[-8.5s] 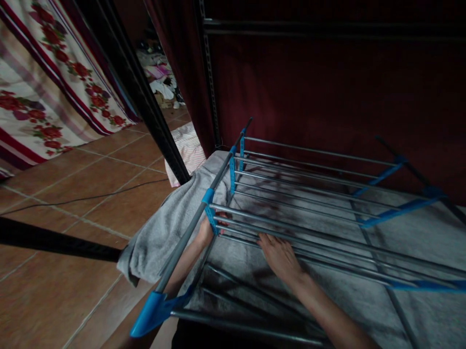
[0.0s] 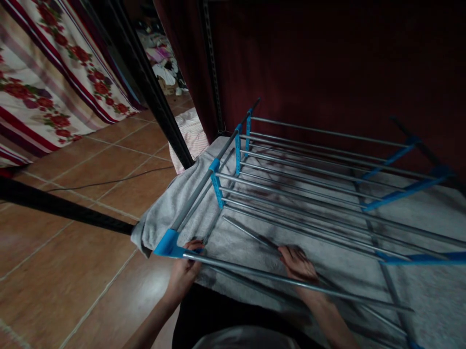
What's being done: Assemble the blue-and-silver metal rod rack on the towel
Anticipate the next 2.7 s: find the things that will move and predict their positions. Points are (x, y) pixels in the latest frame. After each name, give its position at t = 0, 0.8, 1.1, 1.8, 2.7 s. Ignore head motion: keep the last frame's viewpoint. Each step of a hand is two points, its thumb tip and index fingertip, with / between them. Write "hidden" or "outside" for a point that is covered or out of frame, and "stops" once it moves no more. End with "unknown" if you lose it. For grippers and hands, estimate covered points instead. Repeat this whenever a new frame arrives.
blue-and-silver rod rack: (302, 202) (298, 201) (294, 199) (306, 208) (307, 211)
silver metal rod: (306, 271) (290, 249) (289, 249) (306, 260) (306, 260)
silver metal rod: (284, 298) (284, 298) (284, 298) (301, 305) (303, 307)
left hand: (203, 254)/(204, 248) (203, 254)/(203, 248) (203, 254)/(202, 246) (200, 260)/(202, 254) (209, 265)/(207, 262)
right hand: (285, 258)/(275, 252) (283, 249)/(269, 242) (287, 251)/(274, 243) (263, 288)/(259, 279) (266, 293)/(262, 285)

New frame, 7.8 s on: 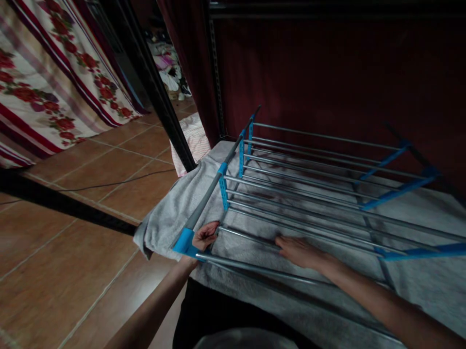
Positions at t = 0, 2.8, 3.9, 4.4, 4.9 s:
blue-and-silver rod rack: (302, 202) (284, 192) (292, 196) (301, 204) (292, 196)
silver metal rod: (295, 252) (438, 307) stops
silver metal rod: (291, 276) (291, 276) (291, 276) (291, 276) (282, 270)
right hand: (282, 251)/(279, 251) (465, 326)/(437, 309) (448, 338)/(420, 315) unknown

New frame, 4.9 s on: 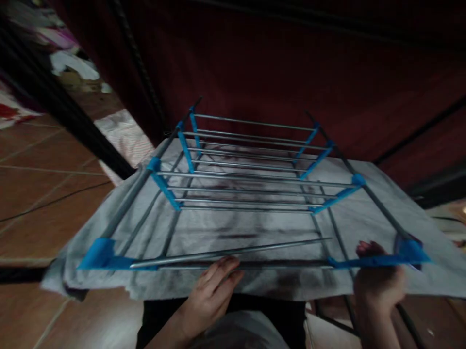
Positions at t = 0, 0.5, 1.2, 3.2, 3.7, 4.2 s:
blue-and-silver rod rack: (249, 184) (248, 175) (258, 174) (256, 185) (252, 187) (254, 177)
silver metal rod: (237, 251) (263, 246) (263, 243) hidden (243, 259) (258, 257)
left hand: (228, 281)/(243, 275) (281, 255)/(287, 241) (327, 252)/(331, 236) unknown
right hand: (395, 263)/(377, 249) (372, 265)/(360, 249) (345, 259)/(351, 249) (334, 245)/(328, 228) (344, 272)/(350, 268) (349, 260)/(349, 256)

